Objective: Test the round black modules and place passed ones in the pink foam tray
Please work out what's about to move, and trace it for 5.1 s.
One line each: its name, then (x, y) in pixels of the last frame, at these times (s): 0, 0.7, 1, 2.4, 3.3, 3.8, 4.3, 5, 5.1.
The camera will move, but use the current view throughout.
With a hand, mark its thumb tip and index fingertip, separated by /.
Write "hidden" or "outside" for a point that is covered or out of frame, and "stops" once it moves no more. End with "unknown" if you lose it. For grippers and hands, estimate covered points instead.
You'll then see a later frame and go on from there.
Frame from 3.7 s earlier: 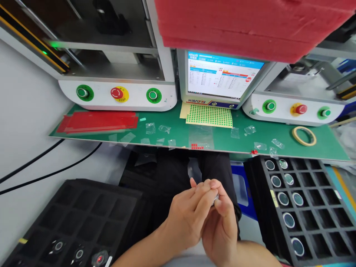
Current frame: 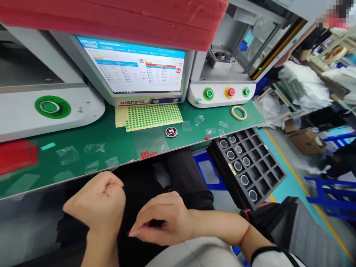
round black module: hidden hidden outside (147, 237) (151, 222) (150, 230) (129, 223) (132, 231) (136, 228)
small red sticker: (130, 234) hidden hidden (124, 194) (144, 237) (128, 231) (113, 225) (129, 231) (135, 229)
left hand: (103, 190)/(118, 188) outside outside outside/(148, 214) (145, 242)/(126, 219) (145, 249)/(121, 222) (106, 230)/(137, 216) (129, 232)/(146, 223) (137, 231)/(150, 222)

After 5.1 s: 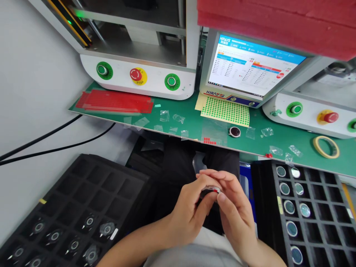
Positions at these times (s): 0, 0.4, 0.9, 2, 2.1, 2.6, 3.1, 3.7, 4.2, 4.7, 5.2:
round black module: (235, 132) (235, 132) (235, 132) (235, 132) (235, 132) (235, 132) (235, 132) (235, 132) (232, 131) (216, 123) (214, 121)
round black module: (211, 191) (222, 195) (221, 195) (220, 208) (221, 210) (219, 214) (219, 205) (254, 188) (248, 138) (234, 127) (234, 126)
small red sticker: (215, 191) (218, 193) (222, 196) hidden hidden hidden hidden hidden hidden hidden hidden
left hand: (216, 194)/(223, 195) (222, 201)/(233, 190) (221, 198)/(230, 192) (220, 185)/(227, 208) (220, 185)/(227, 207) (220, 190)/(226, 209) (218, 184)/(223, 203) (248, 170)/(251, 186) (234, 137)/(239, 132) (217, 124)/(220, 121) (219, 124)/(216, 119)
right hand: (220, 193)/(216, 179) (226, 195)/(223, 183) (229, 205)/(226, 183) (214, 230)/(235, 202) (214, 231)/(236, 205) (217, 236)/(240, 207) (217, 229)/(233, 187) (241, 200)/(269, 180) (242, 138)/(246, 129) (229, 123)/(232, 116) (229, 122)/(233, 117)

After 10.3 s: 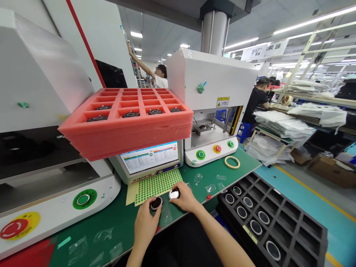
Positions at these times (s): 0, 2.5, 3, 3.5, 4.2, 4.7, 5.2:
round black module: (156, 203) (159, 193) (159, 193) (159, 193) (159, 193) (159, 192) (33, 184)
round black module: hidden hidden hidden (93, 213) (116, 212) (129, 211) (129, 211)
round black module: hidden hidden hidden (208, 161) (208, 166) (208, 170) (208, 170)

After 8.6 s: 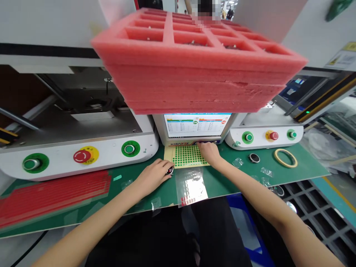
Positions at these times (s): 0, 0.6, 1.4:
round black module: (169, 170) (200, 246) outside
left hand: (174, 173)/(175, 168) (199, 254)/(204, 231) outside
right hand: (196, 151)/(199, 148) (218, 249)/(216, 252) outside

